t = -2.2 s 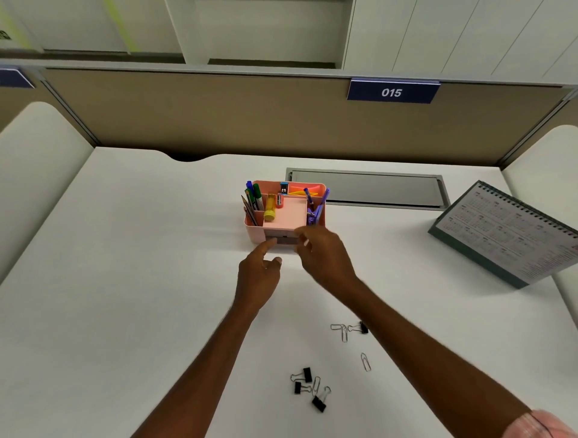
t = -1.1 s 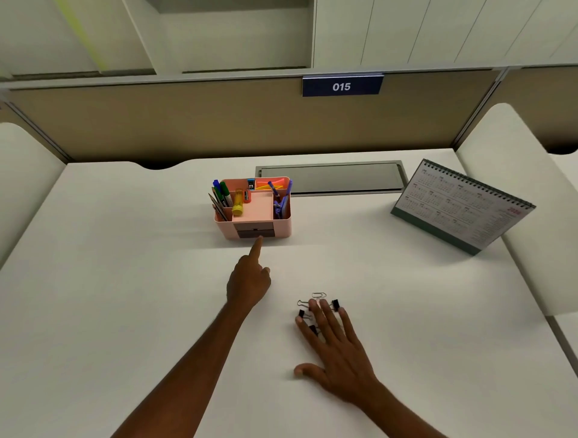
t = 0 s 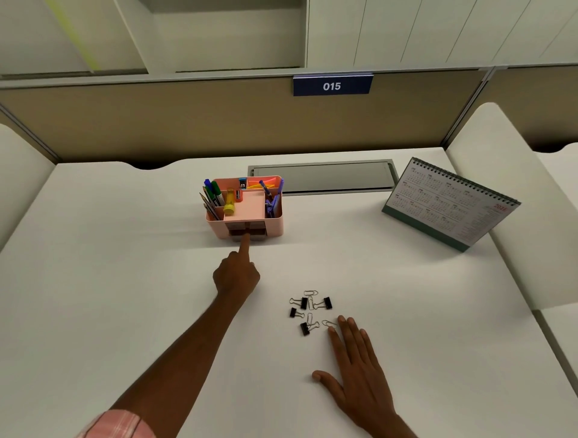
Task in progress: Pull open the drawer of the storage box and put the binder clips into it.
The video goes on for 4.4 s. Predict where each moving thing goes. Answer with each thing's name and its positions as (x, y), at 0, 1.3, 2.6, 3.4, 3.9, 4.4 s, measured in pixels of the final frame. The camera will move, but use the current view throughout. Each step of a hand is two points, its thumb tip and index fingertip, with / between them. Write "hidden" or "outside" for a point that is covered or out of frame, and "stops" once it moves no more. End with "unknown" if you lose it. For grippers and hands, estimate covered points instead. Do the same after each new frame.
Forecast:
clear lower drawer: (247, 236) (247, 250) stops
black binder clip: (305, 329) (305, 327) (247, 245) (251, 253) stops
black binder clip: (327, 303) (327, 303) (328, 304) (308, 288) (255, 245) (247, 242)
left hand: (252, 262)/(242, 232) (311, 334)/(301, 316) (247, 249)/(239, 242) (301, 278)/(298, 288) (248, 237)/(244, 245) (240, 236)/(225, 244)
right hand: (318, 370)/(335, 328) (329, 335)/(337, 308) (334, 311)/(327, 300) (311, 296)/(308, 285) (301, 308)/(302, 295) (302, 303)/(305, 296)

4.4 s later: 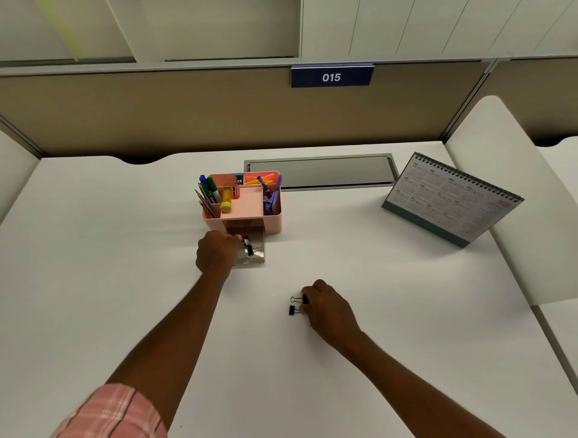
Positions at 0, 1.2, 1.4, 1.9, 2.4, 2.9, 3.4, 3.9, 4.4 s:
black binder clip: (304, 299) (297, 276) (280, 261) (239, 242) (244, 247) hidden hidden hidden hidden
small black binder clip: (293, 310) (293, 310) (293, 310) (292, 308) (292, 307) (290, 296) (288, 274) (238, 249) hidden
left hand: (238, 235)/(223, 243) (289, 266)/(285, 276) (271, 253)/(270, 262) (235, 235)/(226, 243) (239, 242)/(224, 248) (237, 240)/(232, 247) (283, 270)/(279, 272) (239, 242)/(231, 248) (245, 247)/(228, 252)
right hand: (303, 303)/(306, 296) (298, 283)/(299, 266) (292, 298)/(296, 273) (297, 313)/(298, 309) (297, 313)/(300, 310) (292, 301)/(294, 296) (284, 277)/(287, 269) (281, 291)/(282, 273) (285, 293)/(285, 282)

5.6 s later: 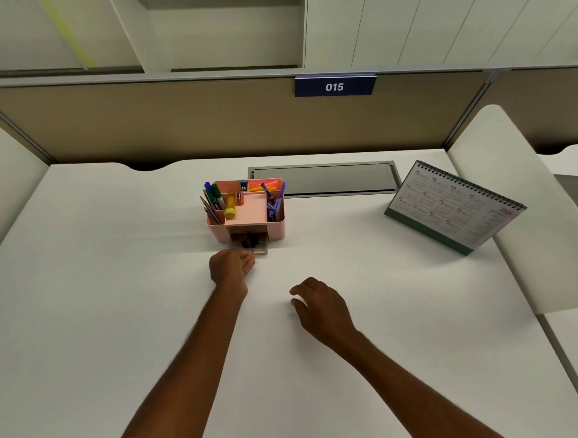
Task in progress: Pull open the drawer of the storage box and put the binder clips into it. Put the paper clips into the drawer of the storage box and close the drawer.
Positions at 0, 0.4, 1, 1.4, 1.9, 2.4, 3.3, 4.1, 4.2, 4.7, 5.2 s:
clear upper drawer: (247, 229) (247, 229) (247, 229) (247, 229) (246, 230) (246, 234) (246, 243) stops
left hand: (245, 251)/(245, 253) (242, 239)/(243, 243) (240, 235)/(242, 237) (248, 234)/(255, 234) (245, 234)/(253, 237) (245, 227)/(255, 238) (251, 247)/(254, 257) (250, 252)/(254, 260) (251, 256)/(254, 262) (298, 312)/(297, 308) (327, 326)/(326, 315)
right hand: (295, 299)/(292, 291) (295, 300)/(292, 291) (297, 300)/(294, 291) (300, 303)/(297, 296) (303, 303)/(299, 296) (307, 307)/(303, 299) (312, 309)/(308, 303) (315, 312)/(311, 305) (320, 311)/(315, 303) (348, 323)/(344, 317) (345, 339)/(346, 338)

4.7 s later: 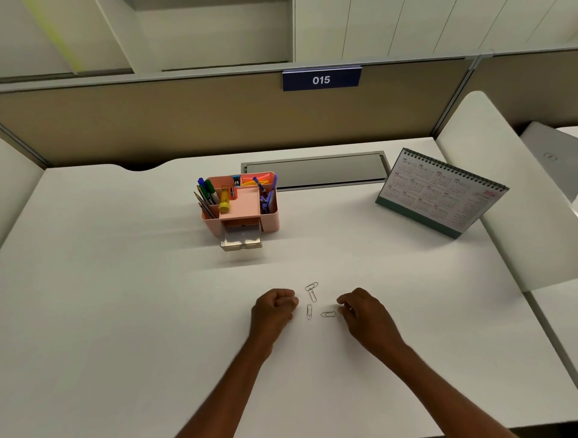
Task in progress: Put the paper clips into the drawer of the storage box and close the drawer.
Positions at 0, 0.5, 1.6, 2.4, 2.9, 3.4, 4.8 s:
metal paper clip: (328, 314) (330, 315) (328, 316) (304, 298) (244, 231) (248, 234) (248, 234)
metal paper clip: (312, 295) (312, 295) (312, 295) (312, 295) hidden hidden (259, 249)
left hand: (295, 300)/(294, 296) (324, 312)/(322, 302) (323, 314)/(319, 315) (300, 299)/(301, 299) (240, 235)/(234, 234) (239, 233)/(230, 235) (255, 248)/(253, 249)
right hand: (344, 309)/(339, 303) (341, 324)/(342, 323) (335, 315)/(333, 311) (330, 298)/(329, 298) (314, 304)/(319, 302) (332, 320)/(323, 309) (324, 308)/(314, 307)

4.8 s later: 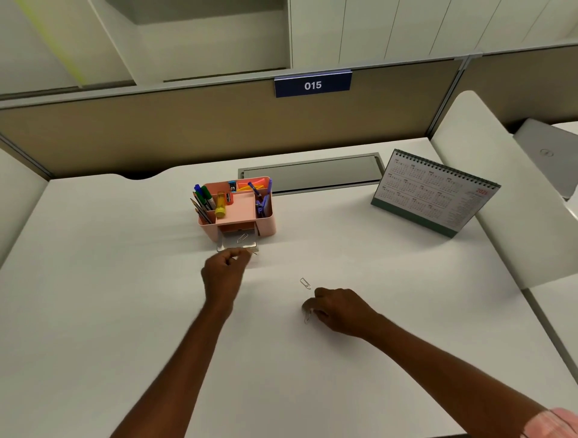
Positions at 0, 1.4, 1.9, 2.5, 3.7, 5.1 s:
metal paper clip: (253, 252) (234, 242) (234, 242) (234, 242) (234, 242) hidden
metal paper clip: (308, 315) (308, 316) (307, 314) (305, 315) (308, 309) (231, 237)
left hand: (249, 251)/(247, 252) (285, 293)/(284, 290) (299, 318)/(292, 322) (298, 312)/(288, 321) (303, 309)/(299, 304) (222, 237)/(221, 236)
right hand: (320, 309)/(309, 309) (326, 311)/(324, 315) (329, 320)/(325, 322) (325, 307)/(324, 315) (320, 308)/(325, 308) (316, 299)/(320, 299)

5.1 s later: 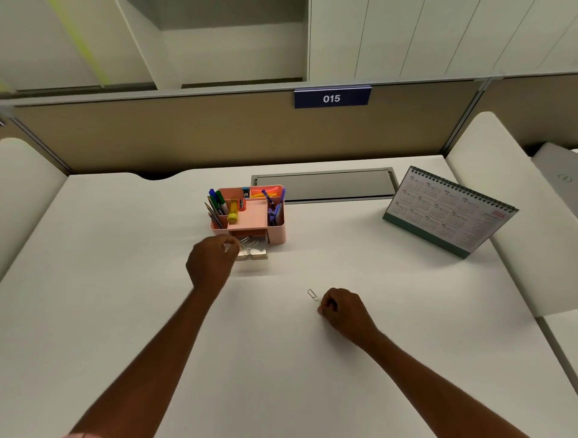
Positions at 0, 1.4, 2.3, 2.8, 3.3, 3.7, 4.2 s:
left hand: (233, 242)/(233, 240) (304, 288)/(308, 285) (307, 292)/(309, 290) (307, 290)/(305, 293) (265, 252)/(265, 251) (244, 236)/(243, 238) (245, 259)/(244, 269)
right hand: (323, 310)/(327, 310) (333, 301)/(325, 307) (336, 303)/(330, 308) (328, 300)/(331, 303) (322, 312)/(322, 302) (318, 314)/(318, 301) (310, 312)/(310, 291)

